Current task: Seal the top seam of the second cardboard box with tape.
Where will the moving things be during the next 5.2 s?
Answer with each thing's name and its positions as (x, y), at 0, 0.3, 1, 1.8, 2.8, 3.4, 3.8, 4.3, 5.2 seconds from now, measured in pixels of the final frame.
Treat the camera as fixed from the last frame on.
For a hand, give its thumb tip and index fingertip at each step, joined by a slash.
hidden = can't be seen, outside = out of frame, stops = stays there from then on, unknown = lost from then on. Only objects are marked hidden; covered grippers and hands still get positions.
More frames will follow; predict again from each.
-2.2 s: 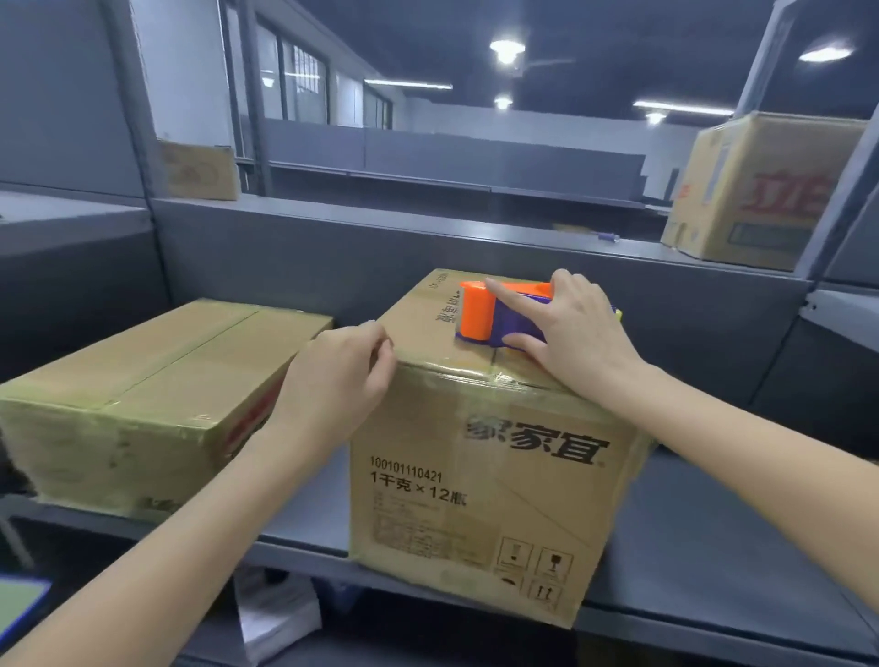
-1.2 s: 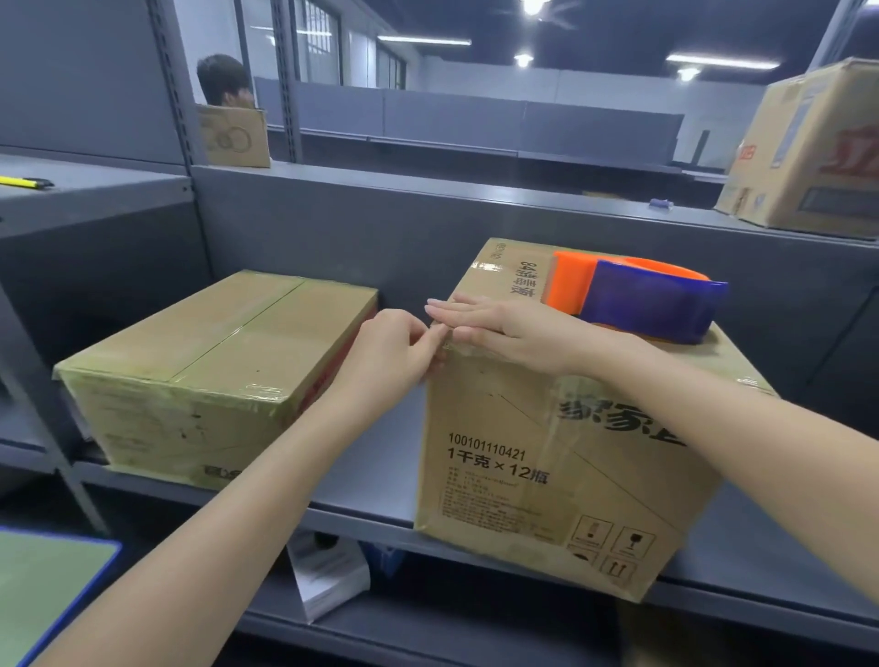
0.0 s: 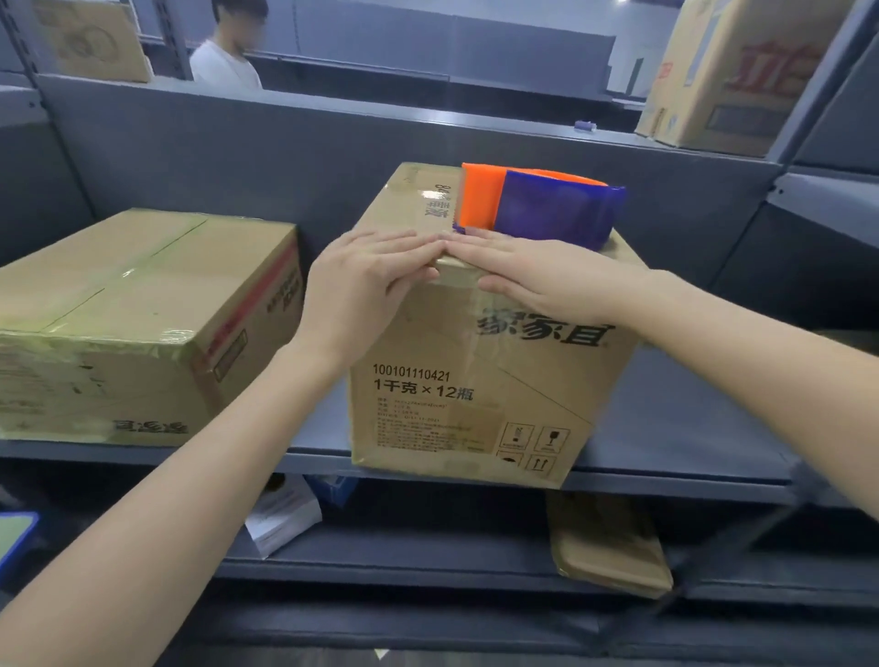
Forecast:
orange and blue tape dispenser: (538, 205) (538, 205) (538, 205) (538, 205) (538, 205) (538, 205) (538, 205) (548, 207) (403, 164)
left hand: (431, 264)/(441, 241) (430, 268)/(438, 243) (551, 282)/(551, 256) (649, 283)/(650, 259) (662, 283)/(652, 266) (641, 289)/(646, 275) (626, 286)/(644, 266) (484, 249)/(496, 227) (380, 251)/(391, 219)
right hand: (477, 279)/(441, 236) (486, 283)/(454, 236) (581, 286)/(541, 251) (667, 292)/(623, 264) (642, 324)/(627, 261) (650, 296)/(625, 269) (657, 287)/(627, 279) (611, 223)/(590, 207) (417, 183)/(430, 138)

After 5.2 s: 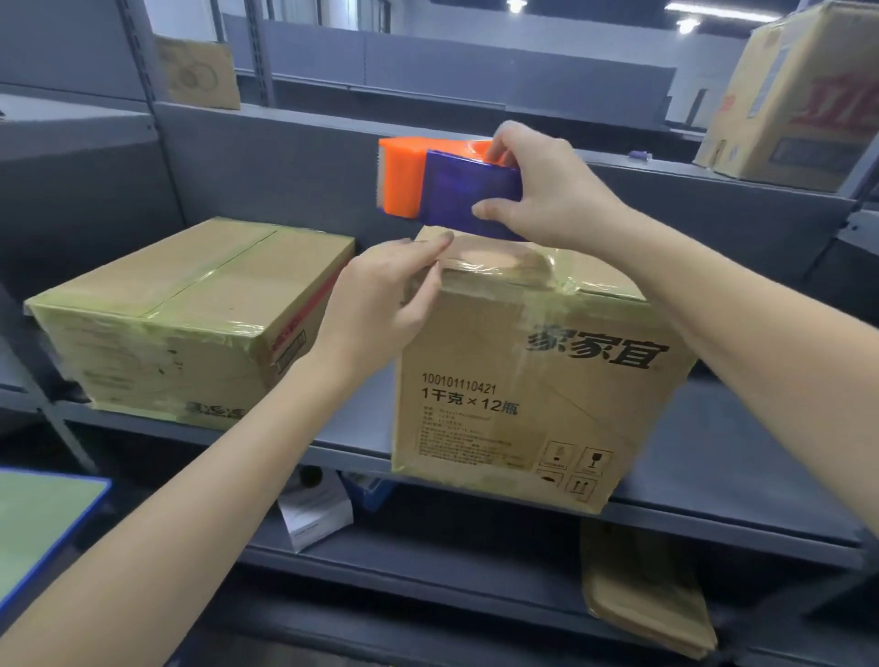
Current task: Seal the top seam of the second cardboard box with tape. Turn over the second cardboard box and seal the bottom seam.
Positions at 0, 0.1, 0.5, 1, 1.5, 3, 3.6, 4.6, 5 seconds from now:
orange and blue tape dispenser: (460, 186) (371, 189) (166, 280) (184, 296) (223, 293) stops
cardboard box with green stripe and black print: (529, 364) (529, 364) (529, 364) (529, 364) (529, 364) (720, 369) (686, 386) (575, 334) (641, 340)
left hand: (434, 262)/(446, 234) (385, 274)/(401, 250) (201, 336)/(217, 327) (179, 364)/(168, 311) (328, 305)/(313, 276) (721, 320)/(678, 288) (651, 364)/(633, 283) (625, 256)/(613, 146) (639, 286)/(671, 212)
right hand: (472, 203)/(487, 163) (388, 206)/(403, 165) (189, 296)/(203, 267) (193, 309)/(199, 283) (267, 240)/(273, 225) outside outside/(877, 342) (687, 346)/(706, 300) (696, 282)/(784, 184)

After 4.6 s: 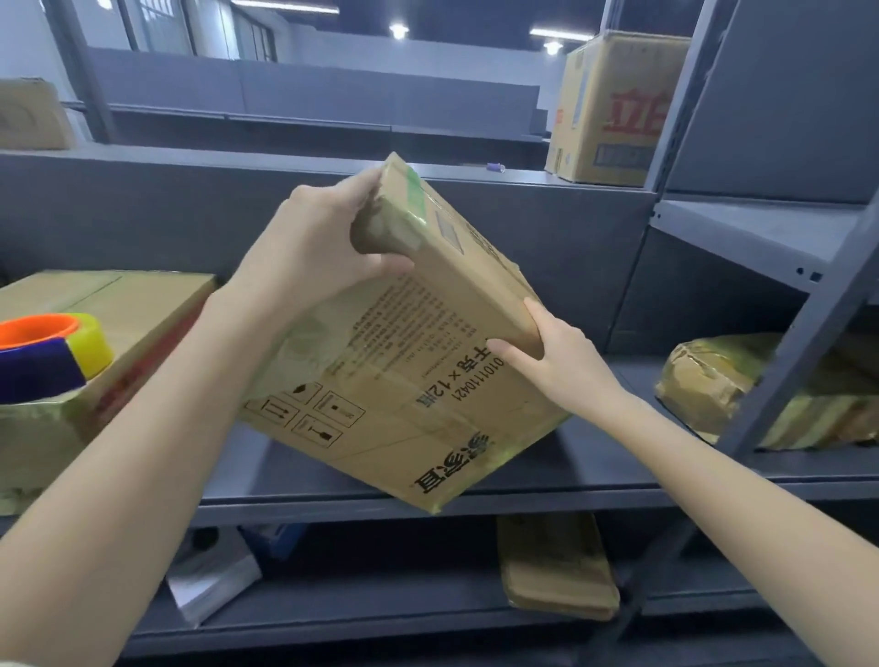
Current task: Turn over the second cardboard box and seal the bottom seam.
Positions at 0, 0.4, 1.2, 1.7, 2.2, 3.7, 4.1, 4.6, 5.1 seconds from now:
cardboard box with green stripe and black print: (405, 344) (454, 344) (490, 365) (451, 368) (453, 371) (371, 366) (422, 345) stops
left hand: (412, 267)/(386, 168) (435, 293)/(450, 223) (443, 333)/(435, 274) (439, 317)/(427, 325) (345, 269)/(366, 262) (401, 294)/(381, 272) (382, 296)/(375, 271) (190, 280)/(204, 268) outside
right hand: (489, 341)/(521, 295) (471, 285)/(531, 190) (611, 309)/(612, 295) (598, 284)/(574, 277) (380, 308)/(414, 293) (491, 302)/(461, 263) (458, 283)/(449, 267) (218, 262)/(226, 272) (2, 308)/(0, 296)

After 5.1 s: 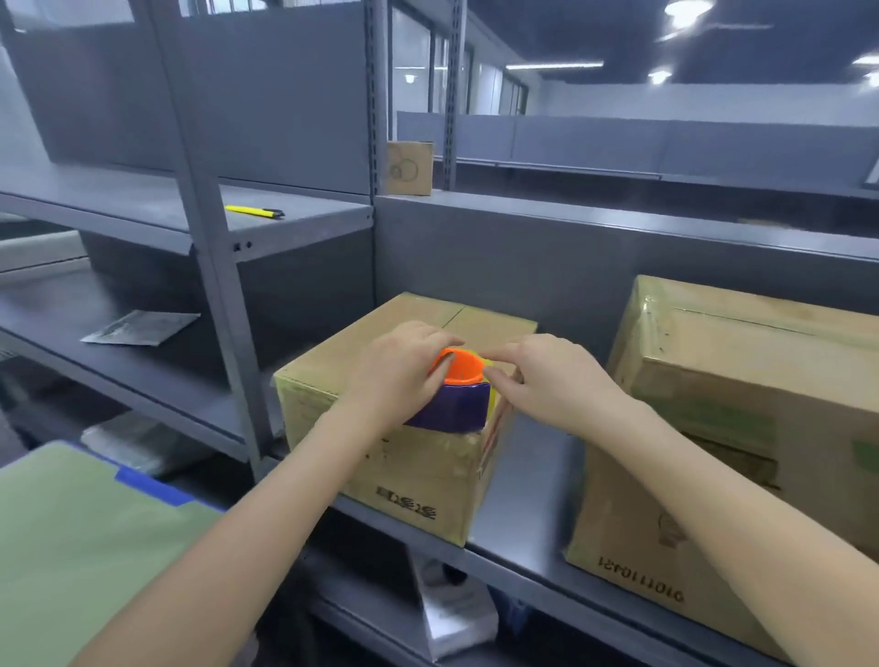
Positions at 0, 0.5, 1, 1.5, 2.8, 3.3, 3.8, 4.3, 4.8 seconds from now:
orange and blue tape dispenser: (442, 392) (420, 388) (422, 388) (432, 352) (811, 287) (829, 294) (822, 299) stops
left hand: (450, 349)/(461, 333) (336, 399)/(362, 371) (365, 376)/(376, 380) (363, 339)/(356, 343) (675, 263)/(676, 264) (611, 267)/(599, 279) (606, 293)/(594, 307) (607, 340)/(606, 346) (692, 292)/(680, 282)
right hand: (479, 355)/(464, 339) (391, 403)/(411, 351) (405, 393)/(438, 371) (407, 355)/(400, 294) (831, 270)/(756, 214) (824, 272)/(744, 248) (807, 281)/(735, 257) (803, 288)/(731, 259) (802, 288)/(733, 258)

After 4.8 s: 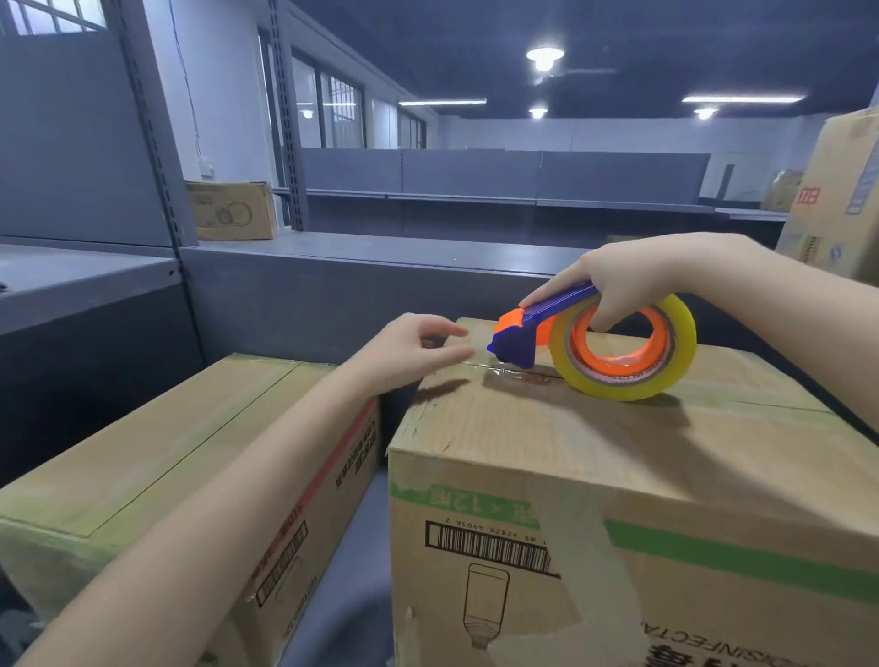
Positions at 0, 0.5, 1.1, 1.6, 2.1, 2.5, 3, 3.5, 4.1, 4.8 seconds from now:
orange and blue tape dispenser: (599, 340) (596, 339) (664, 342) (753, 352) (743, 353) (691, 351) outside outside outside outside
left hand: (475, 345)/(472, 331) (504, 401)/(481, 343) (498, 401)/(479, 348) (576, 406)/(519, 354) (608, 422)/(553, 359) (566, 418)/(518, 354) (555, 416)/(522, 355) (743, 449)/(668, 371) (735, 449)/(671, 381) outside/(811, 397)
right hand: (579, 330)/(516, 302) (575, 331)/(511, 304) (650, 317)/(574, 300) (714, 355)/(651, 332) (705, 351)/(626, 329) (668, 336)/(594, 315) (863, 352)/(771, 323) (850, 377)/(774, 345) outside/(820, 350) outside/(871, 393)

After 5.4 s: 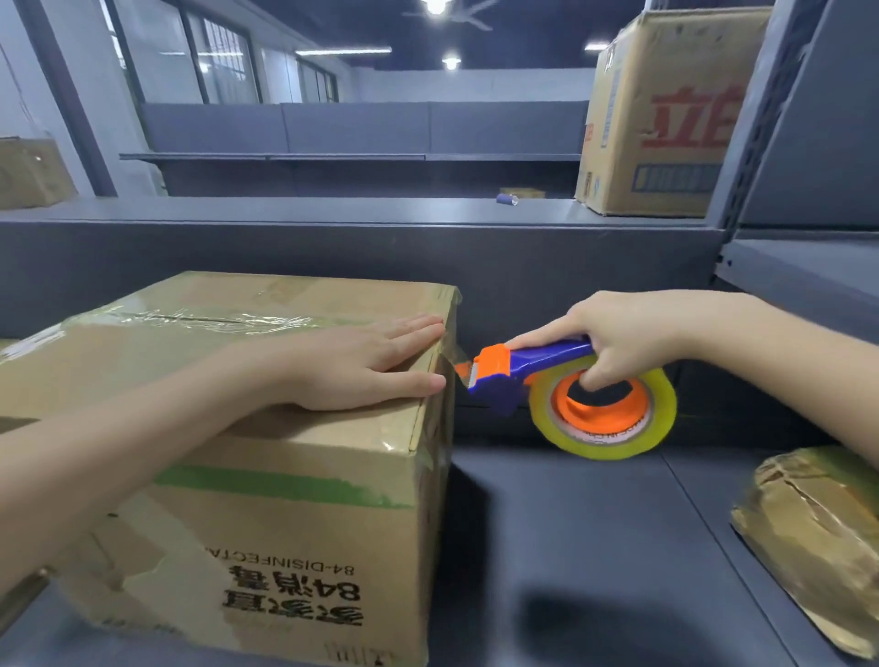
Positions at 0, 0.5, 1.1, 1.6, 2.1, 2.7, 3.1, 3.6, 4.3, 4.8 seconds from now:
orange and blue tape dispenser: (578, 391) (541, 358) (536, 342) (525, 419) (542, 374) (545, 319) (375, 226) (191, 285) (234, 311) (251, 312)
cardboard box with green stripe and black print: (240, 461) (240, 461) (240, 461) (240, 461) (240, 461) (240, 461) (240, 461) (240, 461) (259, 480) (283, 483)
left hand: (446, 382)/(454, 321) (446, 383)/(453, 319) (447, 377)/(454, 317) (440, 377)/(452, 314) (470, 390)/(457, 378) (450, 362)/(468, 382) (276, 330)/(306, 341) (131, 330)/(176, 316) (125, 341)/(177, 326) (151, 344)/(197, 324)
right hand: (569, 374)/(489, 341) (519, 346)/(447, 332) (518, 315)/(443, 320) (514, 392)/(455, 397) (522, 353)/(458, 342) (526, 288)/(479, 238) (390, 233)/(352, 152) (234, 301)/(214, 244) (298, 338)/(258, 283) (92, 375)/(94, 312)

